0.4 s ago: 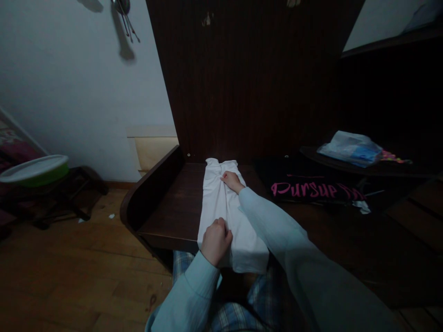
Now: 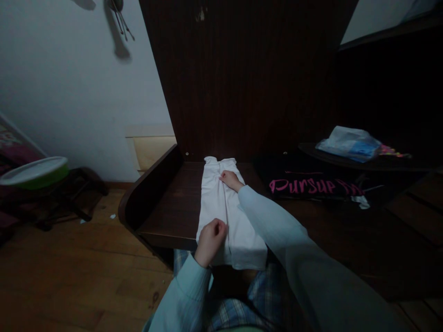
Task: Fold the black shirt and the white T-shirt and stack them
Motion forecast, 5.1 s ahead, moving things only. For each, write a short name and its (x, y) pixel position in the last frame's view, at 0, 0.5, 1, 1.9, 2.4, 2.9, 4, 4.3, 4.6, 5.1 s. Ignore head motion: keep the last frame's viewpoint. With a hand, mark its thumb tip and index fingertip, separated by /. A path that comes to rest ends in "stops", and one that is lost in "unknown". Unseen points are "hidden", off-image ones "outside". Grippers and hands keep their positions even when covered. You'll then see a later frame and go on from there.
left hand: (224, 225)/(225, 230) (230, 231)/(229, 224) (238, 242)/(236, 235) (236, 231)/(232, 213) (236, 231)/(232, 214) unknown
right hand: (221, 178)/(221, 179) (220, 179)/(221, 178) (231, 193)/(232, 195) (223, 181)/(227, 181) (226, 177)/(226, 177) unknown

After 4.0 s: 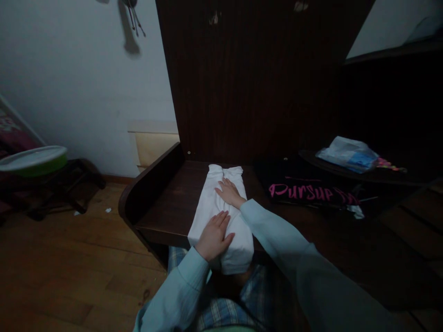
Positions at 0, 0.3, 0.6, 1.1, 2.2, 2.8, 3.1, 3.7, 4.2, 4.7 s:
left hand: (234, 236)/(232, 218) (226, 206)/(227, 205) (221, 192)/(222, 185) (222, 195)/(221, 186) (221, 198)/(223, 187) (207, 186)/(210, 185) (205, 186)/(207, 184) (207, 186)/(210, 184) stops
right hand: (216, 190)/(218, 183) (219, 191)/(218, 183) (224, 188)/(220, 180) (226, 189)/(223, 184) (218, 179)/(220, 170) (228, 175)/(224, 172) (227, 180)/(223, 178) (223, 187)/(224, 189) (223, 188)/(224, 189) (228, 187)/(226, 187)

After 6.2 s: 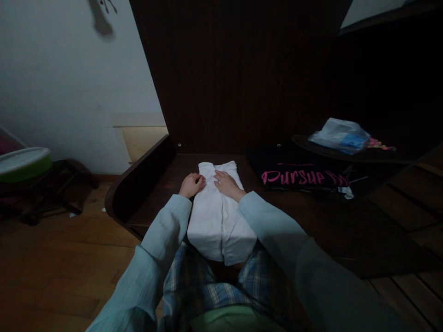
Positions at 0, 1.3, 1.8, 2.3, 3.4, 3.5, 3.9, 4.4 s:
left hand: (202, 178)/(205, 179) (218, 188)/(222, 189) (218, 188)/(221, 188) (222, 190)/(225, 189) (218, 189)/(222, 181) (218, 192)/(221, 183) (214, 208)/(214, 195) (215, 184)/(216, 175)
right hand: (215, 181)/(212, 177) (223, 177)/(221, 178) (221, 174)/(221, 176) (221, 174)/(219, 178) (222, 212)/(216, 199) (221, 210)/(217, 198) (221, 206)/(216, 193) (221, 182)/(217, 174)

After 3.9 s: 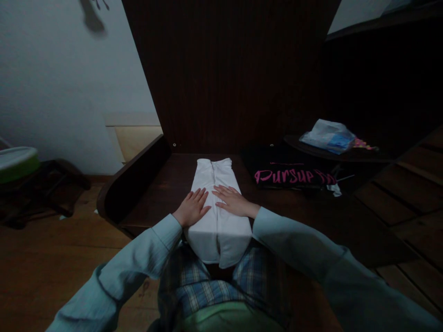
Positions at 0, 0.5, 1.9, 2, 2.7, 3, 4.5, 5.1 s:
left hand: (210, 208)/(209, 195) (210, 184)/(211, 176) (221, 217)/(219, 219) (220, 217)/(218, 219) (215, 218)/(215, 216) (213, 223)/(212, 225) (209, 219)/(210, 223) (215, 226)/(216, 227)
right hand: (216, 205)/(211, 193) (216, 182)/(213, 175) (218, 189)/(217, 186) (219, 189)/(217, 184) (216, 187)/(216, 187) (213, 191)/(219, 197) (217, 196)/(215, 196) (219, 199)/(218, 199)

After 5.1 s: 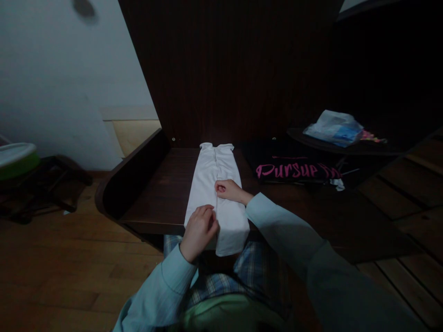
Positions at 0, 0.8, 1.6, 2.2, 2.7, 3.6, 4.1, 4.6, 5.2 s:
white T-shirt: (217, 198) (216, 199) (217, 199) (217, 199) (217, 198) (217, 199) (217, 201) (216, 199) (217, 208)
left hand: (215, 221)/(216, 221) (212, 231)/(216, 226) (211, 232)/(214, 232) (221, 234)/(223, 218) (215, 225)/(207, 205) (189, 224)/(188, 227) (189, 227)/(186, 223) (198, 238)/(198, 234) (207, 248)/(204, 244)
right hand: (220, 194)/(218, 194) (214, 196)/(217, 192) (214, 196)/(217, 193) (214, 195)/(217, 193) (214, 195)/(216, 193) (214, 196)/(216, 193) (214, 195)/(216, 193) (261, 253)/(261, 254) (241, 252)/(237, 242)

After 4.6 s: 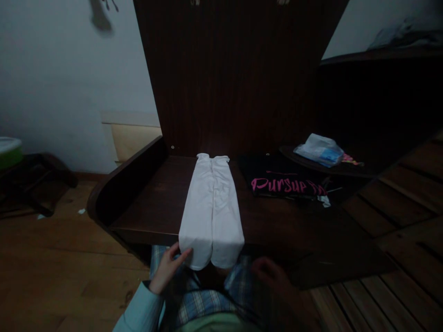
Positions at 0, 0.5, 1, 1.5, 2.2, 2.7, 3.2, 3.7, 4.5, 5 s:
white T-shirt: (212, 210) (212, 220) (213, 225) (215, 236) (213, 199) stops
left hand: (192, 250)/(191, 247) (200, 262)/(196, 257) (195, 274)/(198, 268) (188, 281)/(190, 278) (192, 193)/(191, 197) (193, 191)/(197, 184) (190, 193)/(184, 180) (189, 224)/(189, 206) (188, 221)/(192, 214) (188, 220)/(192, 216)
right hand: (255, 268)/(255, 270) (234, 268)/(231, 256) (234, 283)/(232, 263) (260, 306)/(254, 296) (234, 194)/(235, 195) (234, 190)/(233, 190) (238, 195)/(238, 188) (243, 224)/(243, 210) (236, 221)/(235, 210) (235, 222)/(233, 217)

